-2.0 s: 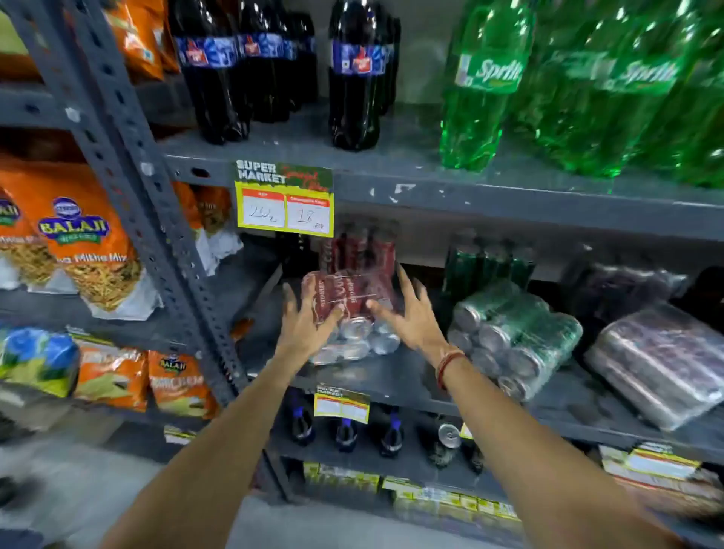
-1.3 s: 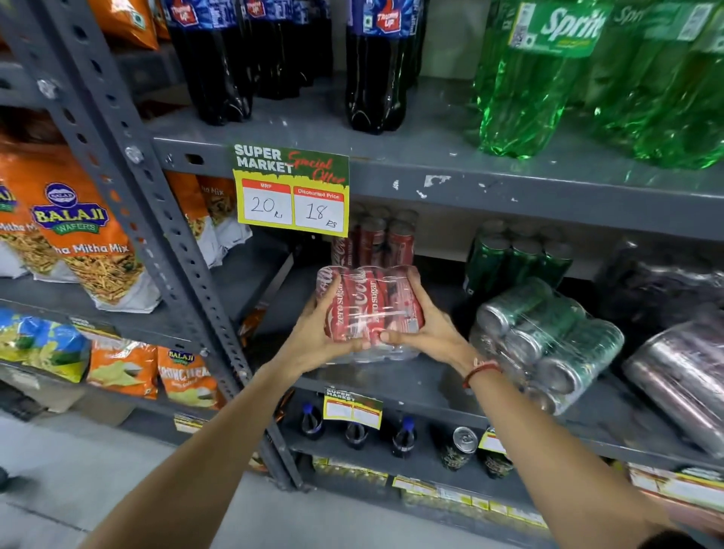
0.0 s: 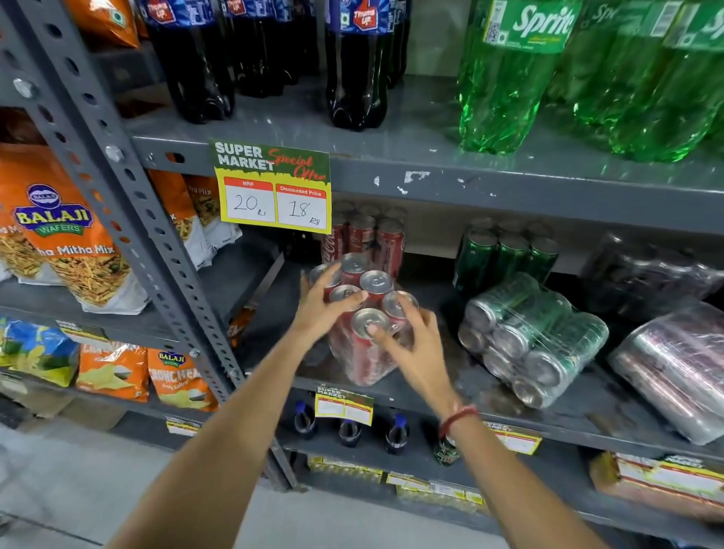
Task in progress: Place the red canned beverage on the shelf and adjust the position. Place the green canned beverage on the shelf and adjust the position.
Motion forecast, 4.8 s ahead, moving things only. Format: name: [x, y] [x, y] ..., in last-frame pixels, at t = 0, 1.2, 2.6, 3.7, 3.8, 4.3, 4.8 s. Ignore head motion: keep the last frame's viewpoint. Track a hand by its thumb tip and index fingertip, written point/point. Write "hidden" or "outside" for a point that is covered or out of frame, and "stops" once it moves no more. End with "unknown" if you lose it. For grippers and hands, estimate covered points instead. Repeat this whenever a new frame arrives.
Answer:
red Coca-Cola can six-pack: [364, 317] [350, 304] [307, 303] stops
green can six-pack: [532, 337] [532, 337] [525, 336] [518, 349] [514, 337] [514, 330] [526, 324]
left hand: [366, 294]/[343, 262] [336, 335]/[327, 268] [541, 315]/[522, 280] [510, 394]/[492, 337] [502, 384]/[484, 320] [535, 307]/[481, 289] [538, 299]/[529, 270]
right hand: [369, 329]/[392, 296] [347, 290]/[376, 265] [538, 337]/[581, 303] [523, 404]/[568, 342] [520, 391]/[556, 331] [546, 302]/[537, 278] [542, 335]/[549, 317]

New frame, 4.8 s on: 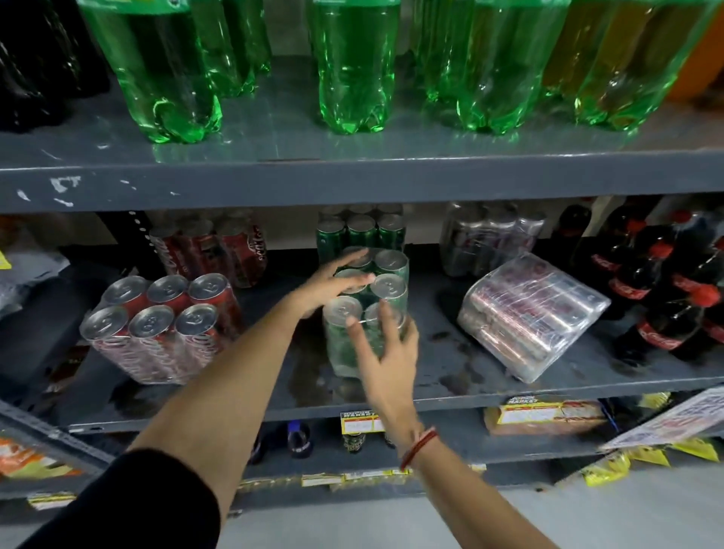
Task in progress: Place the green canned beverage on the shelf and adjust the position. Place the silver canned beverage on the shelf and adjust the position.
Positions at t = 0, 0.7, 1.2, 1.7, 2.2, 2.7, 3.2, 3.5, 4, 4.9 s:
silver can six-pack: [532, 315] [532, 315] [532, 315] [532, 315] [527, 314] [546, 308] [548, 317] [548, 317] [547, 314] [548, 320]
left hand: [375, 280]/[371, 251] [408, 337]/[346, 294] [354, 337]/[347, 272] [464, 274]/[433, 231] [582, 330]/[483, 275] [562, 360]/[514, 260] [523, 372]/[523, 302] [530, 348]/[497, 290] [553, 290]/[502, 266] [629, 342]/[522, 302]
right hand: [349, 323]/[377, 298] [375, 282]/[381, 260] [380, 295]/[412, 277] [542, 259]/[562, 244] [546, 306]/[533, 263] [561, 333]/[595, 278] [538, 363]/[613, 314] [571, 365]/[613, 310] [579, 293]/[567, 271] [535, 272]/[526, 255]

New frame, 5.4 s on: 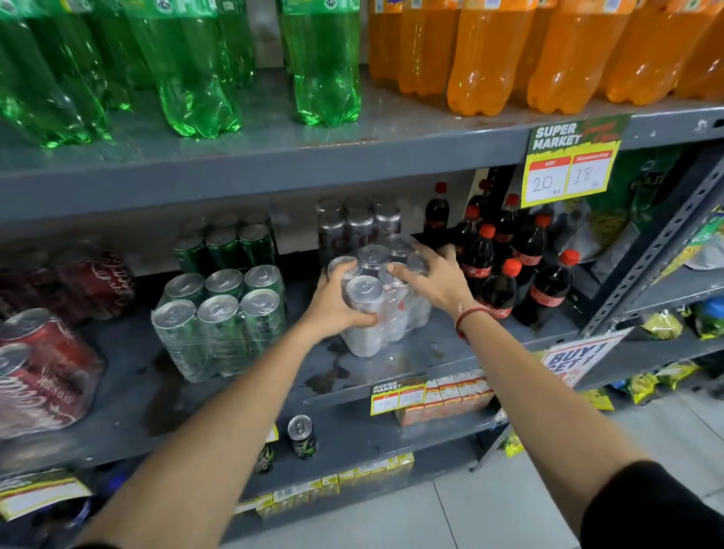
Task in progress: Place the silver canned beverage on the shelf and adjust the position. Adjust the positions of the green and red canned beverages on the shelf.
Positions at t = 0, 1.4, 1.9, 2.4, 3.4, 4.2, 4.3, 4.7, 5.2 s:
red Coca-Cola can six-pack: [43, 374] [43, 374] [43, 374] [43, 374] [43, 374] [43, 374] [43, 374] [61, 362] [60, 374]
green can six-pack: [219, 320] [219, 320] [219, 320] [225, 324] [211, 361] [183, 370] stops
silver can six-pack: [381, 294] [392, 316] [405, 311] stops
left hand: [377, 320]/[355, 265] [374, 350]/[363, 277] [349, 336]/[326, 258] [209, 347]/[174, 281] [188, 399]/[153, 324] [101, 372]/[56, 301] [31, 361]/outside outside outside
right hand: [391, 268]/[406, 242] [400, 297]/[423, 270] [387, 275]/[425, 247] [227, 341]/[252, 273] [226, 377]/[244, 304] [117, 327]/[174, 259] [44, 329]/[113, 256] outside/[13, 320] outside

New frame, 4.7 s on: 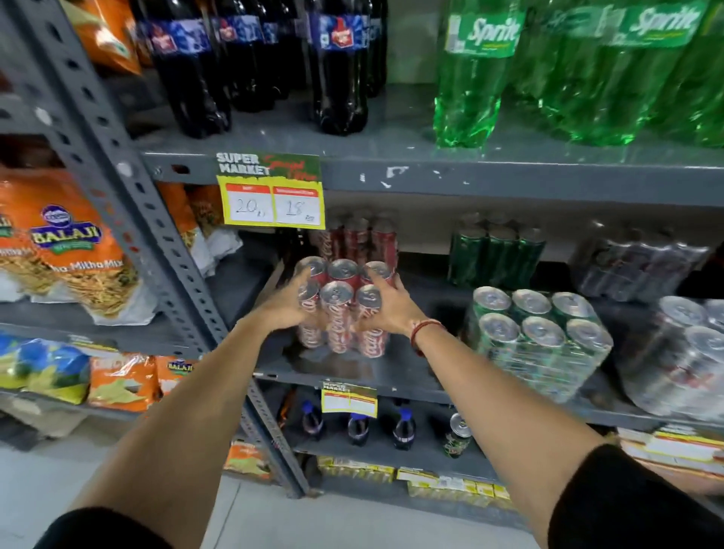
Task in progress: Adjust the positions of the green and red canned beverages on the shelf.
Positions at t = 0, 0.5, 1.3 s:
red Coca-Cola can six-pack: [343, 306] [342, 315] [340, 321]
left hand: [337, 319]/[316, 263] [331, 344]/[306, 276] [328, 348]/[303, 281]
right hand: [349, 327]/[366, 267] [351, 340]/[364, 278] [350, 350]/[365, 284]

